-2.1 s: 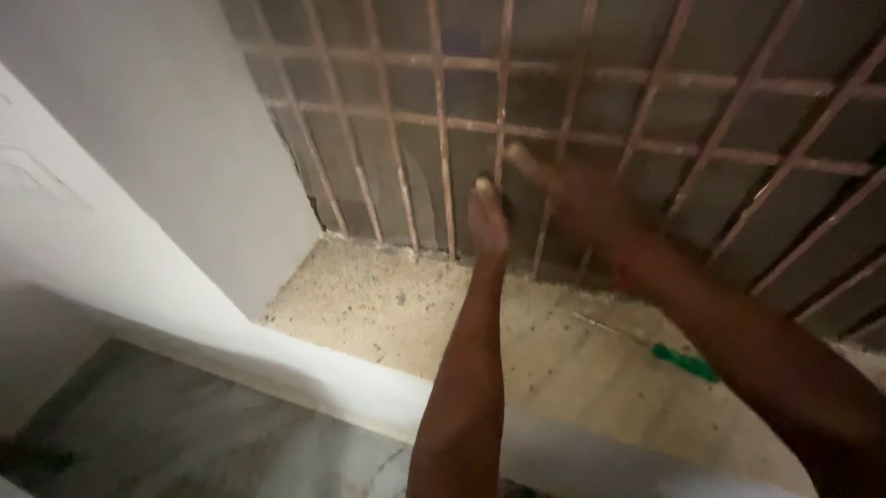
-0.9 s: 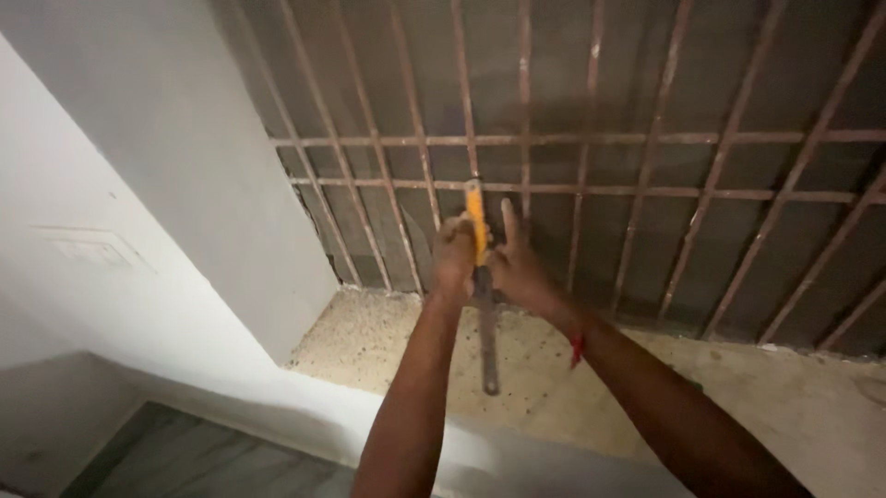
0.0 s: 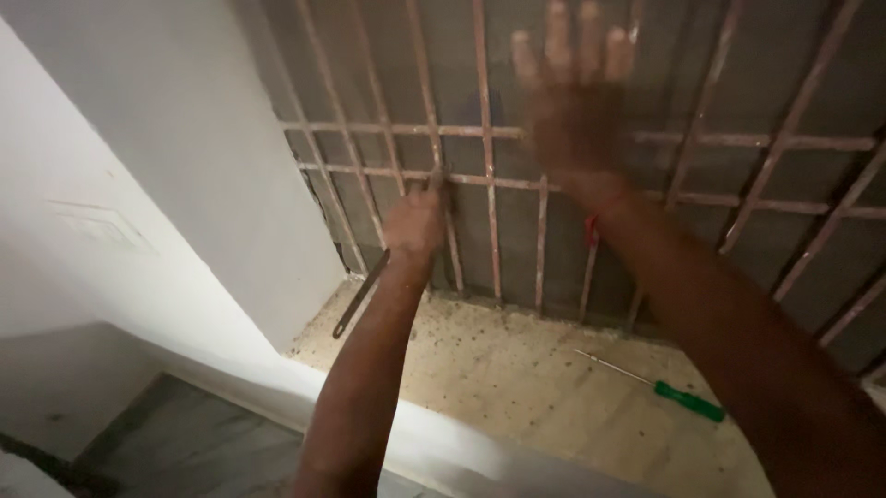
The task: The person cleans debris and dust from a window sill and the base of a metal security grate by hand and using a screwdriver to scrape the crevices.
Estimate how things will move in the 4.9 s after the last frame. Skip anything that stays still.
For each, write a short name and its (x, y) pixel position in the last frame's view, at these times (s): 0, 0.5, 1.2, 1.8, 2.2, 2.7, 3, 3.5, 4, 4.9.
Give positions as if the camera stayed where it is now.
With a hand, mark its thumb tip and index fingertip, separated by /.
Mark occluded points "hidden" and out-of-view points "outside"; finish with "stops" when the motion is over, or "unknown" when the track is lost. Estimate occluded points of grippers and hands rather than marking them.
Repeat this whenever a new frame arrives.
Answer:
yellow utility knife and steel ruler bunch: (386, 257) (372, 261) (458, 271) (523, 247) (530, 244) (538, 329) (491, 239) (443, 221) (404, 193) (351, 223)
left hand: (437, 203)/(436, 173) (441, 201)/(444, 178) (500, 225)/(489, 182) (524, 210)/(505, 181) (516, 193)/(506, 181) (514, 252)/(517, 257) (484, 200)/(478, 190) (470, 204)/(467, 183) (419, 190)/(417, 161) (415, 198)/(415, 192)
right hand: (542, 85)/(523, 45) (505, 106)/(512, 68) (517, 107)/(521, 70) (513, 108)/(516, 72) (511, 110)/(515, 72) (512, 98)/(516, 59) (511, 100)/(516, 63) (511, 104)/(516, 69) (514, 104)/(515, 72) (512, 106)/(511, 74)

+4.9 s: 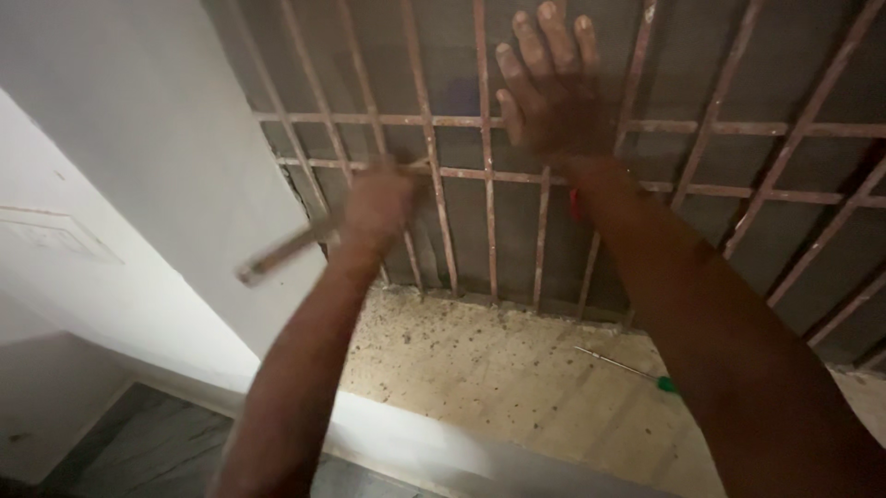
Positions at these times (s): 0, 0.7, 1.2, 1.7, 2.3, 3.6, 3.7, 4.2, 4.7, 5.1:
yellow utility knife and steel ruler bunch: (332, 224) (370, 240) (404, 194) (323, 148) (381, 184) (338, 184) (350, 206) (406, 160) (301, 211) (307, 204)
left hand: (402, 194)/(402, 187) (436, 195)/(446, 169) (441, 173)/(457, 125) (416, 100)/(413, 69) (424, 145)/(427, 118) (411, 111)/(405, 88) (419, 130)/(412, 105) (422, 162)/(424, 113) (370, 141)/(370, 109) (373, 129)/(356, 120)

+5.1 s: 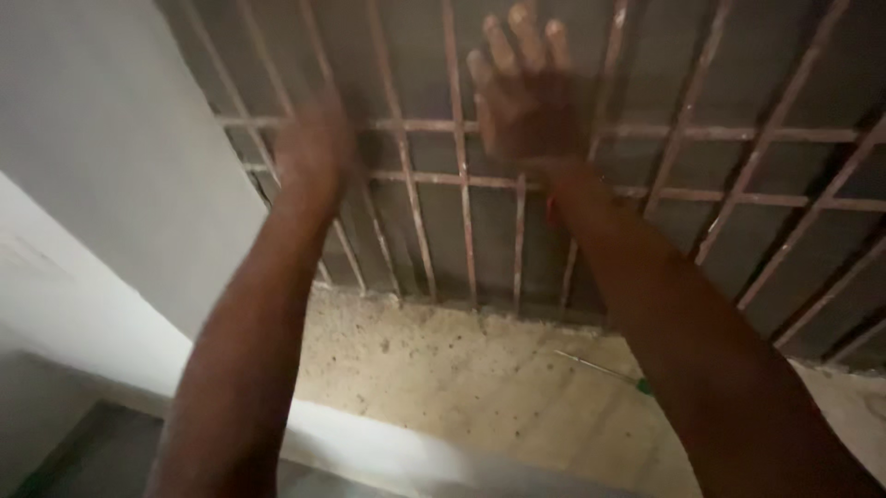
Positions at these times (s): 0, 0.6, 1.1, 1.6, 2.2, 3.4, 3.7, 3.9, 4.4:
yellow utility knife and steel ruler bunch: (279, 214) (289, 204) (329, 179) (331, 212) (503, 198) (702, 274) (689, 266) (731, 277) (761, 281)
left hand: (344, 136)/(327, 127) (337, 149)/(337, 124) (345, 149)/(337, 136) (356, 165)/(337, 132) (503, 169)/(516, 169) (646, 72)/(606, 9) (631, 80)/(593, 11) (631, 76)/(596, 10) (622, 75)/(596, 5)
right hand: (489, 97)/(481, 61) (480, 95)/(476, 59) (481, 99)/(477, 61) (482, 97)/(477, 60) (525, 172)/(517, 142) (707, 244)/(739, 192) (695, 246)/(714, 200) (713, 250)/(736, 200) (763, 258)/(801, 215)

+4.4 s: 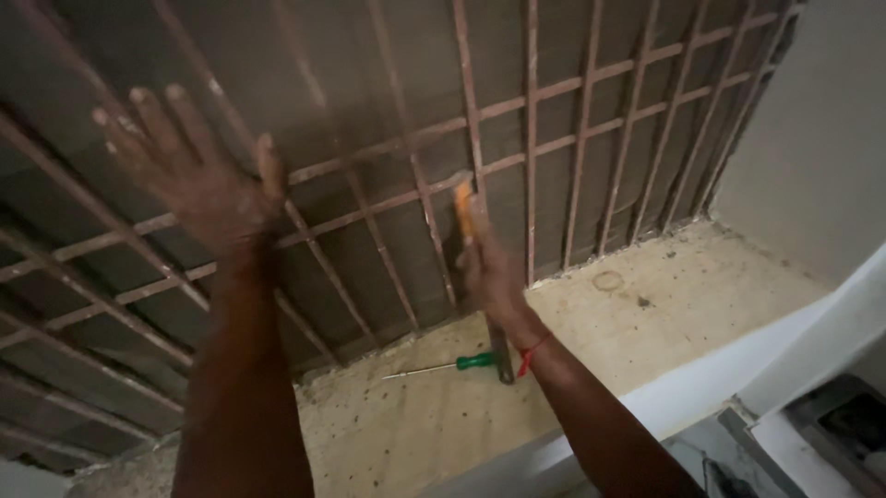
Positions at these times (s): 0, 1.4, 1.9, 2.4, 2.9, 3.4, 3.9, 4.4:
yellow utility knife and steel ruler bunch: (479, 263) (555, 229) (586, 217) (622, 220) (644, 244) (650, 232) (697, 251) (658, 219)
left hand: (259, 145)/(173, 97) (254, 152)/(176, 93) (263, 141)/(187, 95) (472, 114)/(470, 73) (469, 139)/(458, 79) (461, 144)/(455, 83) (471, 142)/(455, 79) (457, 151)/(448, 88)
right hand: (473, 244)/(476, 202) (546, 232)/(554, 179) (577, 212)/(592, 150) (610, 213)/(625, 158) (639, 244)/(622, 204) (640, 227)/(628, 187) (689, 218)/(699, 195) (679, 184)/(670, 187)

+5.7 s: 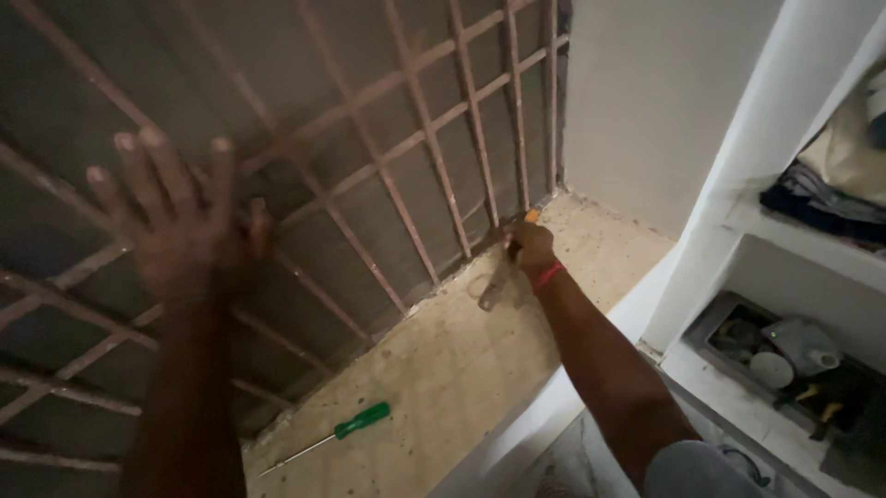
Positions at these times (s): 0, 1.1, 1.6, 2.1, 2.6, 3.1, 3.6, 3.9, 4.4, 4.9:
yellow utility knife and steel ruler bunch: (512, 249) (555, 216) (557, 226) (542, 43) (555, 124) (557, 73) (575, 15) outside outside (524, 34)
left hand: (260, 209)/(211, 150) (270, 204)/(225, 139) (264, 208)/(222, 138) (278, 205)/(218, 156) (410, 144)/(391, 81) (418, 145)/(400, 118) (420, 141)/(403, 115) (421, 140)/(400, 116) (422, 145)/(405, 121) (421, 149)/(403, 127)
right hand: (508, 210)/(504, 213) (553, 214)/(543, 191) (550, 220)/(548, 211) (522, 58)/(530, 19) (548, 119)/(540, 96) (552, 72)/(552, 48) (586, 30)/(569, 14) outside (559, 3)/outside (537, 45)/(510, 14)

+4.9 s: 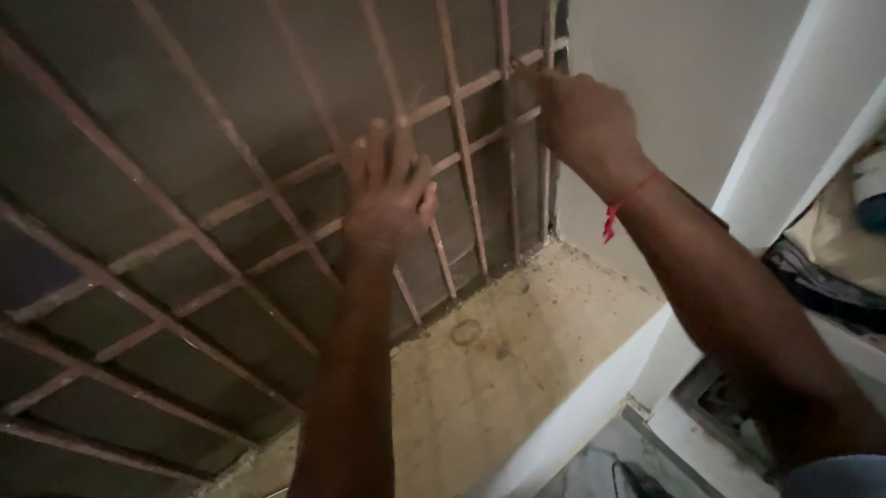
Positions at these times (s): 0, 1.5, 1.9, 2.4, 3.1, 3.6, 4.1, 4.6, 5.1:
yellow utility knife and steel ruler bunch: (547, 90) (426, 423) (417, 466) outside outside outside outside outside outside
green-handled screwdriver: (280, 491) (280, 491) (280, 491) outside (390, 478) (374, 467) (376, 460) (396, 459) (386, 443)
left hand: (432, 187)/(417, 164) (431, 436)/(406, 410) (421, 486)/(405, 447) outside/(319, 470) (347, 489)/(326, 464) (356, 488)/(337, 462) (353, 487)/(340, 460) stops
right hand: (558, 102)/(535, 69) (429, 408)/(418, 405) (413, 438)/(405, 423) (368, 446)/(357, 427) (423, 446)/(421, 422) (404, 437)/(406, 431) (406, 426)/(409, 418) (410, 425)/(412, 417) (409, 405)/(411, 399)

